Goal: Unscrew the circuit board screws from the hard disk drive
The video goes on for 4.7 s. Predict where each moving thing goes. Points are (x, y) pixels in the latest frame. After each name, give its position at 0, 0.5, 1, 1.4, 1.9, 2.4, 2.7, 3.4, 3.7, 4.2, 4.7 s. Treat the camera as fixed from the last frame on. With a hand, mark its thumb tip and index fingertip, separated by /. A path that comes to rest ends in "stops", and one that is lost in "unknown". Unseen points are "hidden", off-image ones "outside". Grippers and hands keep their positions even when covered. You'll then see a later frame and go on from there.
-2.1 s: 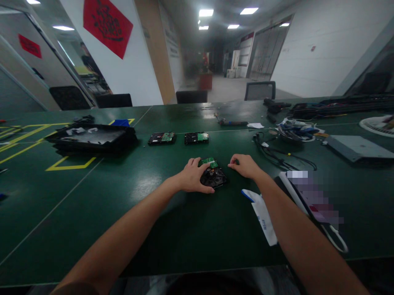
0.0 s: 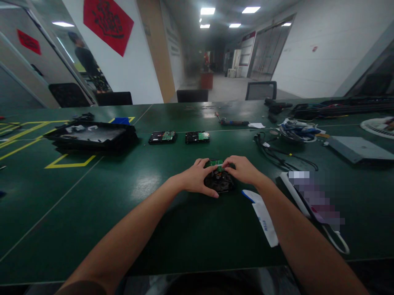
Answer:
small yellow and black screwdriver: hidden hidden hidden (236, 155) (237, 145) (233, 148) (239, 143) (233, 146) stops
right hand: (226, 168)/(223, 168) (224, 169)/(221, 170) (226, 167)/(223, 167) (234, 157)/(229, 148) (232, 147)/(232, 138) (232, 155)/(230, 138) (234, 149)/(239, 132) (229, 152)/(233, 137) stops

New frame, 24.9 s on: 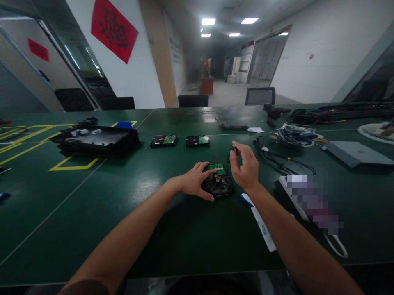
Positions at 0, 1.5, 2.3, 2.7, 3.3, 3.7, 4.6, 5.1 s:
small yellow and black screwdriver: (235, 152) (235, 151) (234, 152) (232, 153) (253, 152) (237, 165) (232, 165) (233, 166)
right hand: (232, 153)/(233, 143) (231, 153)/(235, 144) (229, 155)/(236, 145) (226, 157)/(232, 145) (247, 151)/(248, 146) (233, 165)/(235, 165) (228, 166)/(226, 165) (230, 166)/(229, 167)

